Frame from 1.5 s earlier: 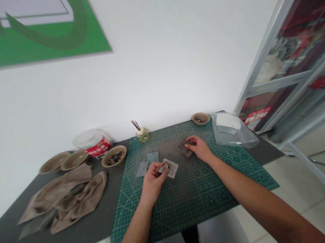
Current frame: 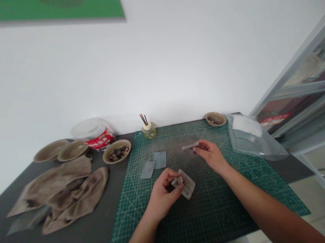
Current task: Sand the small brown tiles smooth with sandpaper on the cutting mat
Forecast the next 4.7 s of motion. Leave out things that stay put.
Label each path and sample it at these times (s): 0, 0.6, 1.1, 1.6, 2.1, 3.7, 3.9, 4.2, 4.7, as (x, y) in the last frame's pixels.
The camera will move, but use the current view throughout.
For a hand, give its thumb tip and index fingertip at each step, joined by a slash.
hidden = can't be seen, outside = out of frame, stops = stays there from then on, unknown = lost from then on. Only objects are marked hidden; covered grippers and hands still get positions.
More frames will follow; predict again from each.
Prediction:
brown sandpaper marked 240 with a pale side: (186, 184) (184, 180) (202, 163) (187, 144) (185, 147) (178, 153) (178, 157) (177, 159) (177, 162)
brown sandpaper square with black marking: (190, 146) (200, 151) stops
small brown tile: (177, 181) (175, 181) (175, 173) (176, 150) (174, 149) hidden hidden hidden hidden
left hand: (183, 184)/(178, 179) (184, 185)/(182, 178) (182, 176)/(180, 167) (181, 152)/(181, 150) (177, 152)/(178, 152) (174, 152)/(174, 160) (168, 153)/(174, 155) (165, 152)/(171, 151) unknown
right hand: (194, 150)/(193, 148) (184, 182)/(183, 179) (201, 165)/(198, 161) (183, 149)/(184, 147) (182, 150)/(180, 150) (187, 156)/(185, 150) (188, 161)/(184, 153) (189, 164)/(185, 157) (191, 170)/(186, 161)

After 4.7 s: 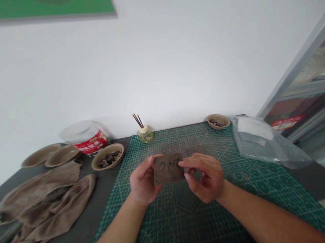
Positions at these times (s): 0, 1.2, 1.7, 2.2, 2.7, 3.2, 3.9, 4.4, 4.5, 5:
brown sandpaper marked 240 with a pale side: (169, 168) (182, 154) (185, 158) (183, 167) (180, 173) (181, 178) (182, 162) (207, 139) (221, 137) hidden
right hand: (187, 178)/(180, 167) (180, 161)/(185, 144) (183, 164)/(181, 154) (188, 157)/(187, 157) (187, 163)/(185, 162) (187, 168)/(184, 165) (184, 161)/(180, 147) (204, 143)/(198, 137) (217, 143)/(211, 135) (199, 164)/(192, 156)

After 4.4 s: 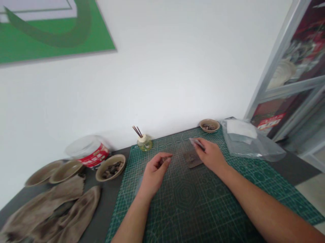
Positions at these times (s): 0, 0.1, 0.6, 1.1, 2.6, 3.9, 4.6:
brown sandpaper marked 240 with a pale side: (197, 143) (210, 140) hidden hidden hidden hidden (202, 152)
brown sandpaper square with black marking: (193, 159) (193, 159) (193, 159) (191, 168) (178, 174) (179, 171) (179, 171)
blue-grey sandpaper with white backing: hidden hidden (152, 172) (152, 172) (152, 172) (181, 142) (172, 146)
small brown tile: (162, 160) (164, 159) hidden hidden (118, 163) (171, 153) (169, 156)
left hand: (171, 161)/(172, 158) (170, 161)/(172, 156) (183, 177)/(180, 163) (184, 175)/(182, 169) (126, 164)/(119, 158) (173, 154)/(174, 154) (173, 156)/(172, 159)
right hand: (197, 147)/(191, 142) (209, 145)/(203, 138) (195, 165)/(188, 159) (201, 155)/(195, 148) (176, 171)/(184, 168) (180, 146)/(179, 146) (174, 153)/(171, 152)

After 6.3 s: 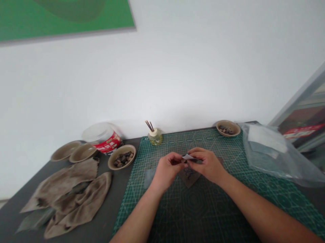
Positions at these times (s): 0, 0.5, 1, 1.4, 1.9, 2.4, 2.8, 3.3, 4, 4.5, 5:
blue-grey sandpaper with white backing: (190, 157) (191, 158) (194, 153) (191, 159) (187, 160) (189, 160) (199, 154) (190, 157) (188, 161) (194, 157) (205, 229)
small brown tile: (183, 161) (183, 160) (182, 157) (181, 159) (177, 160) (178, 159) (180, 154) (180, 159) (178, 159) (176, 152) (187, 180)
left hand: (187, 166)/(184, 161) (187, 165)/(185, 161) (185, 159)/(185, 158) (184, 163)/(182, 164) (183, 161)/(182, 162) (182, 160)/(181, 159) (183, 159)/(179, 151) (184, 161)/(181, 161) (184, 160)/(180, 162) (177, 156)/(174, 156) (191, 191)/(188, 179)
right hand: (189, 163)/(185, 160) (189, 163)/(186, 160) (189, 160)/(188, 160) (189, 162)/(182, 157) (192, 164)/(178, 154) (192, 166)/(182, 152) (193, 157)/(187, 147) (190, 164)/(180, 152) (190, 165)/(181, 151) (192, 159)/(191, 147) (200, 208)/(204, 200)

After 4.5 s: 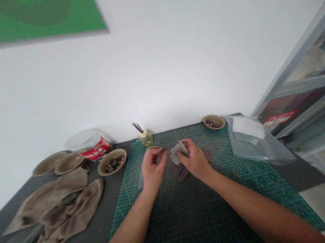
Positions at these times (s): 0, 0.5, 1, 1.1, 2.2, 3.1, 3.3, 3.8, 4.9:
blue-grey sandpaper with white backing: (178, 153) (187, 201) (187, 210) (188, 205) (185, 200) (184, 201) (186, 200) (183, 202) (185, 199)
small brown tile: (164, 151) (173, 175) hidden hidden hidden hidden hidden hidden hidden
left hand: (166, 154)/(162, 155) (177, 184)/(175, 174) (190, 220)/(188, 209) (189, 220)/(190, 205) (182, 214)/(184, 201) (180, 214)/(181, 198) stops
right hand: (180, 155)/(179, 144) (191, 199)/(193, 191) (194, 214)/(193, 210) (195, 209)/(194, 208) (190, 203)/(190, 206) (189, 205)/(188, 206) (188, 206)/(187, 207) (186, 202)/(185, 204) (190, 206)/(189, 208)

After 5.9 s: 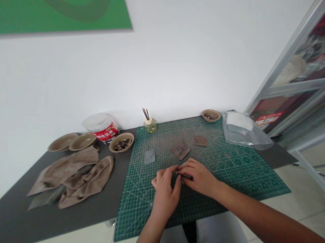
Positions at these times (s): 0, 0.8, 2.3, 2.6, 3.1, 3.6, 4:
blue-grey sandpaper with white backing: (183, 174) (185, 173) (179, 133) (179, 134) (178, 137) stops
small brown tile: (177, 172) (169, 174) (172, 137) (172, 138) (171, 140) stops
left hand: (177, 177)/(179, 169) (171, 177)/(166, 173) (174, 139)/(174, 135) (174, 140)/(176, 138) (175, 141)/(173, 140) stops
right hand: (181, 177)/(179, 176) (180, 174)/(183, 169) (176, 136)/(176, 135) (178, 138)/(174, 137) (177, 141)/(174, 140) stops

